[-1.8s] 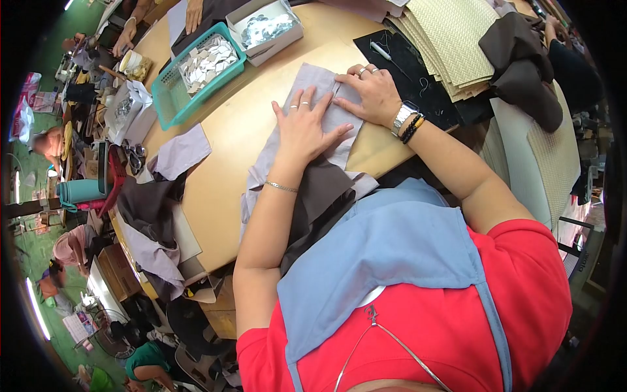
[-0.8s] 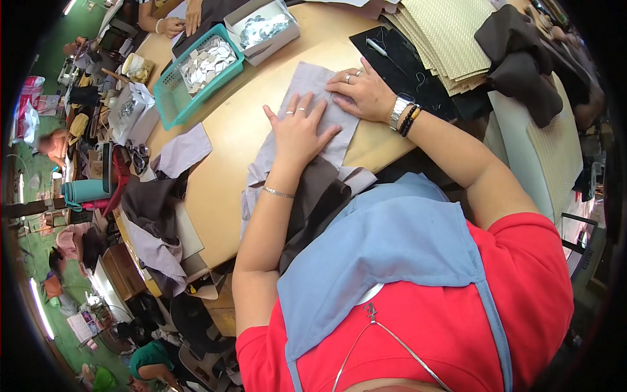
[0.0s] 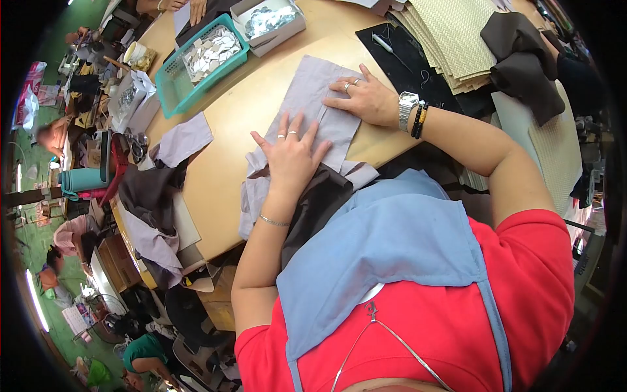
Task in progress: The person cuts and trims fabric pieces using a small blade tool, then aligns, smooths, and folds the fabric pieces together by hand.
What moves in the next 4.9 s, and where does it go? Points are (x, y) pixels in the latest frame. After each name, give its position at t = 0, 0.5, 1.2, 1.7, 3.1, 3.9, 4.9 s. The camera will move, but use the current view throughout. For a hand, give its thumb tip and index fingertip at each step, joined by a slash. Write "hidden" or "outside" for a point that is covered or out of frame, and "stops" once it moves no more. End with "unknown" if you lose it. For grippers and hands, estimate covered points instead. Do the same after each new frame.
dark brown and lavender fabric piece: (321, 167) (318, 168) (316, 171) (317, 166) (309, 163) (312, 166) (240, 121)
left hand: (327, 144)/(315, 126) (316, 158)/(307, 145) (313, 163)/(304, 149) (312, 164)/(304, 149) unknown
right hand: (350, 104)/(326, 99) (343, 119)/(319, 115) (347, 148)/(310, 136) (364, 83)/(341, 70) (334, 150)/(317, 124) unknown

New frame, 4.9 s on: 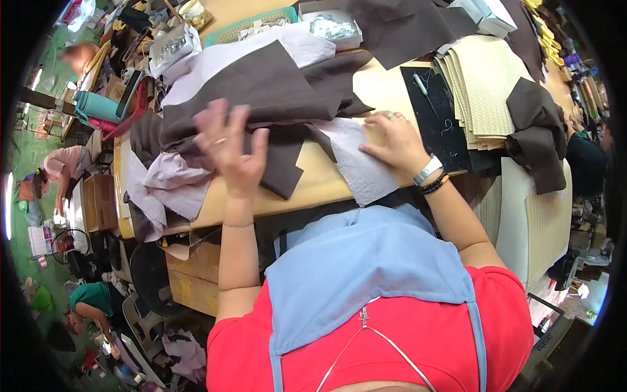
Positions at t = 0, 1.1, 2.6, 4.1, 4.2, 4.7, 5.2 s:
dark brown and lavender fabric piece: (274, 108) (275, 101) (278, 113) (287, 119) (287, 119) (337, 157) (351, 164)
left hand: (259, 131)/(240, 109) (354, 118)/(349, 116) (315, 116)/(314, 110) (276, 121)/(295, 107) (278, 125)/(297, 111) (301, 173)/(379, 102) (338, 152)/(354, 114)
right hand: (367, 142)/(372, 122) (367, 143)/(362, 117) (357, 138)/(349, 128) (350, 142)/(350, 130) (348, 146)/(352, 136) (377, 161)/(358, 126) (367, 173)/(355, 133)

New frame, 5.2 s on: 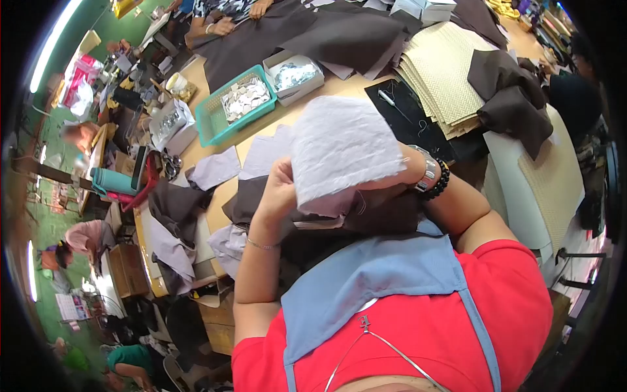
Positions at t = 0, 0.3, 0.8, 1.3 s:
dark brown and lavender fabric piece: (323, 186) (319, 190) (337, 156) (193, 274)
left hand: (311, 179)/(318, 146) (289, 161)/(302, 136) (304, 168)/(306, 148) (121, 277)/(111, 263)
right hand: (338, 189)/(316, 160) (327, 191)/(299, 162) (345, 114)/(322, 75) (226, 228)/(186, 210)

